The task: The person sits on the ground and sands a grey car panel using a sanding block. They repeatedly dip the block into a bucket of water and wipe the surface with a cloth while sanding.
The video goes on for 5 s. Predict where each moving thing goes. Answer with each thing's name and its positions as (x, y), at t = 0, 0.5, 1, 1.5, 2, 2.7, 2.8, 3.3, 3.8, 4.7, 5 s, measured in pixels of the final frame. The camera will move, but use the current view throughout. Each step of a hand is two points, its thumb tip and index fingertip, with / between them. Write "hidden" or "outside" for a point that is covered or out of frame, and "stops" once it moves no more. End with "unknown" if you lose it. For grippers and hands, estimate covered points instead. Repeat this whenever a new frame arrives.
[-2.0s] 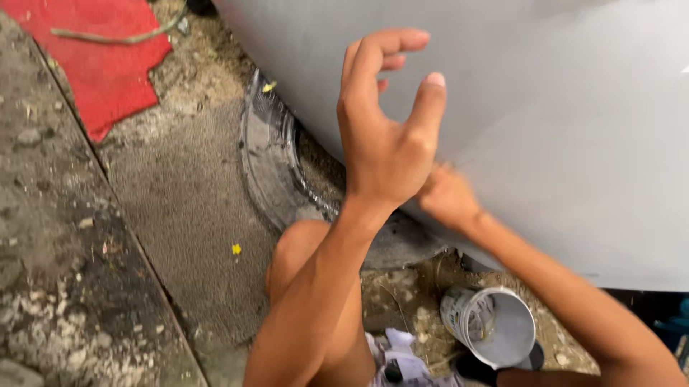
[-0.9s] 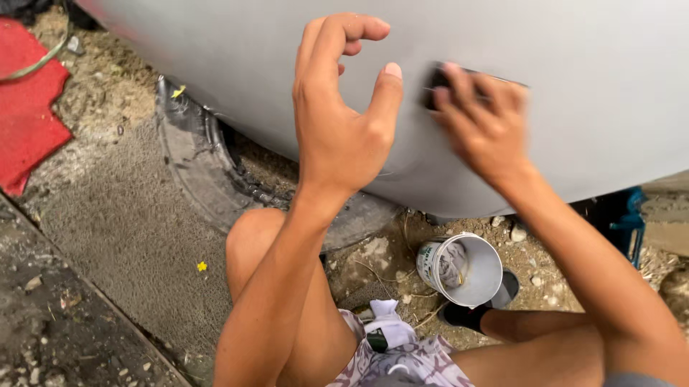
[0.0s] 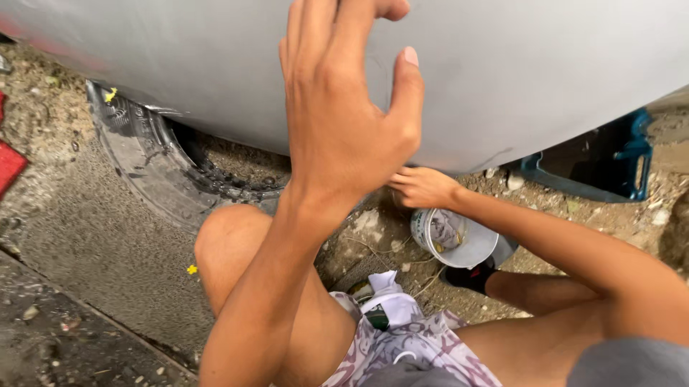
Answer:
brown sanding block: hidden hidden hidden hidden hidden (470, 213) (492, 205) (551, 198) (632, 157) (549, 202) (543, 207)
black and yellow sandpaper sheet: (440, 184) (445, 190) (449, 197) (441, 237) (431, 236) (477, 235) (483, 224) (532, 223) (520, 195) (540, 193) (536, 207)
left hand: (409, 63)/(398, 33) (431, 39)/(415, 4) (399, 74)/(388, 45) (473, 135)/(476, 110) (440, 180)/(433, 167) (444, 221)/(447, 197) (466, 227)/(475, 194) (517, 221)/(514, 210) (515, 173)/(506, 170) (542, 204)/(545, 168) (541, 207)/(546, 174)
right hand: (418, 200)/(419, 193) (369, 190)/(368, 183) (468, 201)/(455, 182) (458, 220)/(454, 212) (445, 208)/(449, 199) (470, 228)/(487, 219) (486, 220)/(499, 202) (541, 215)/(563, 198) (636, 161)/(650, 149) (589, 191)/(613, 150) (584, 198)/(567, 168)

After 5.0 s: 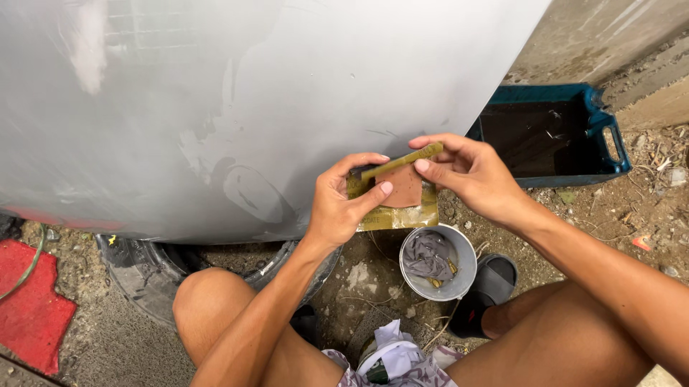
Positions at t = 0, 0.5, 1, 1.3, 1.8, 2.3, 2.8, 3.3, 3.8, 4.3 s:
brown sanding block: (399, 186) (399, 190) hidden hidden hidden (430, 106) (409, 109) (463, 107) hidden hidden
black and yellow sandpaper sheet: (394, 188) (391, 192) (381, 168) (399, 177) (413, 170) (428, 96) (406, 105) (462, 101) (576, 95) outside
grey-lilac cloth: (428, 256) (428, 256) (428, 256) (428, 256) (428, 256) (428, 256) (428, 256) (428, 256) (421, 252) (505, 139)
left hand: (391, 187)/(385, 160) (385, 187)/(382, 158) (372, 182)/(364, 161) (384, 196)/(393, 178) (405, 236)/(412, 175) (384, 201)/(378, 148) (315, 159)/(302, 113) (425, 285)/(429, 272) (437, 264)/(435, 255) (495, 116)/(495, 112)
right hand: (424, 167)/(413, 148) (424, 177)/(418, 169) (426, 156)/(391, 164) (407, 166)/(395, 167) (439, 151)/(418, 167) (442, 123)/(451, 78) (418, 117)/(410, 79) (462, 135)/(484, 87) (566, 100)/(597, 63) outside

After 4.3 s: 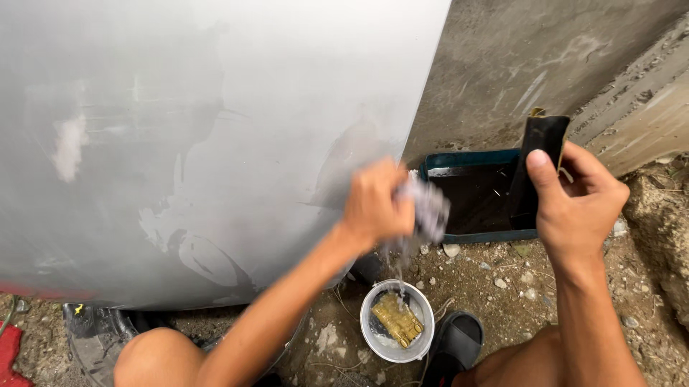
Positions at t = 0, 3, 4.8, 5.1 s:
black and yellow sandpaper sheet: (538, 167) (438, 148) (373, 164) (368, 170)
grey-lilac cloth: (422, 210) hidden (276, 134) (334, 190)
right hand: (533, 155)/(541, 141) (431, 148)/(446, 132) (364, 164)/(375, 150) (360, 159)/(362, 149)

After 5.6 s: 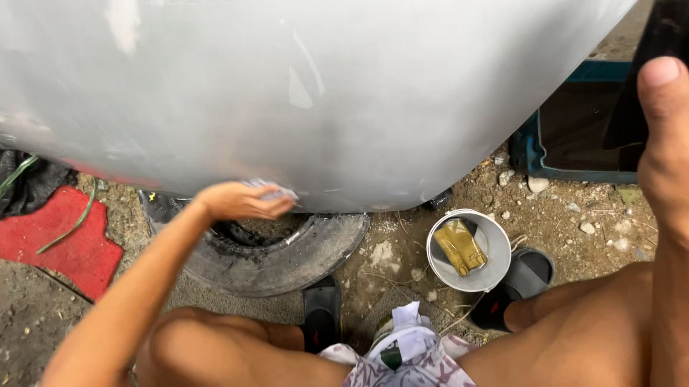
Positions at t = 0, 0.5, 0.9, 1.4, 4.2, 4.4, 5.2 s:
brown sanding block: hidden hidden hidden (608, 88) outside (479, 46) (492, 19)
black and yellow sandpaper sheet: (652, 70) (634, 67) (615, 92) (595, 103) outside (482, 32) outside
grey-lilac cloth: (269, 191) (372, 202) (462, 241) (456, 234) (441, 241) stops
left hand: (263, 180)/(291, 193) (368, 218)/(386, 211) (473, 268)/(483, 264) (471, 259)/(476, 244) (338, 127)/(329, 40) (337, 128)/(326, 40) (274, 89)/(221, 4)
right hand: (659, 91)/(628, 82) (614, 77)/(622, 52) (609, 113)/(647, 72) (576, 126)/(628, 90) outside (494, 62)/(510, 21) outside

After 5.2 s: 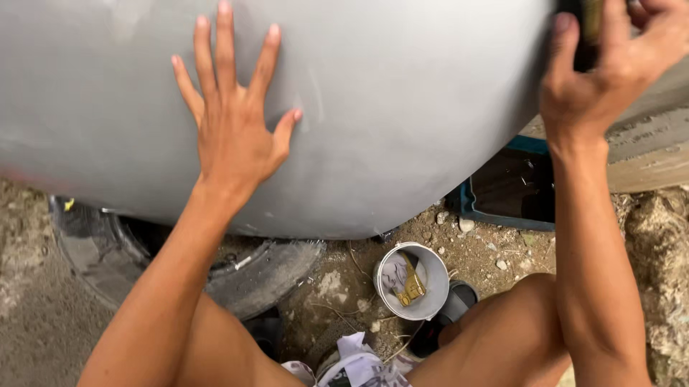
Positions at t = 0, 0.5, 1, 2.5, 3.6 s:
brown sanding block: (484, 92) (493, 80) hidden hidden hidden
black and yellow sandpaper sheet: (581, 30) (494, 72) (323, 51) outside (164, 132)
left hand: (296, 113)/(276, 32) (262, 107)/(255, 32) (218, 77)/(190, 41) (28, 60)/outside (30, 28)/(51, 31)
right hand: (544, 43)/outside (490, 101)/(503, 76) (330, 97)/(316, 62) (122, 42)/(64, 5) (183, 139)/(155, 122)

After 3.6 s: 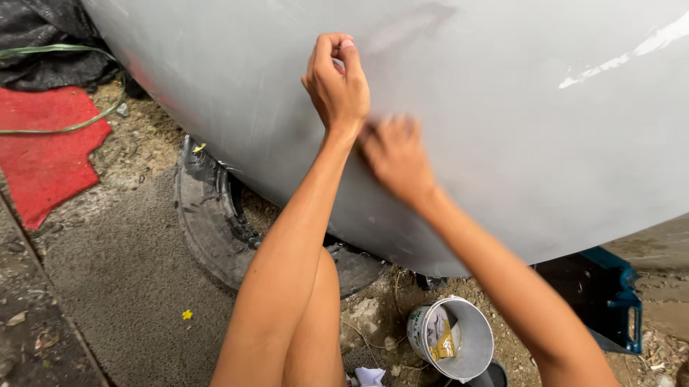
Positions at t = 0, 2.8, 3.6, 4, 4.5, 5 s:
brown sanding block: hidden (481, 199) (512, 199) (512, 197) (376, 163) (347, 177)
black and yellow sandpaper sheet: (368, 138) (483, 197) (512, 198) (513, 195) (373, 159) (347, 178)
right hand: (377, 148)/(367, 129) (482, 221)/(486, 203) (510, 221)/(524, 203) (506, 219)/(522, 201) (376, 176)/(386, 158) (359, 190)/(349, 173)

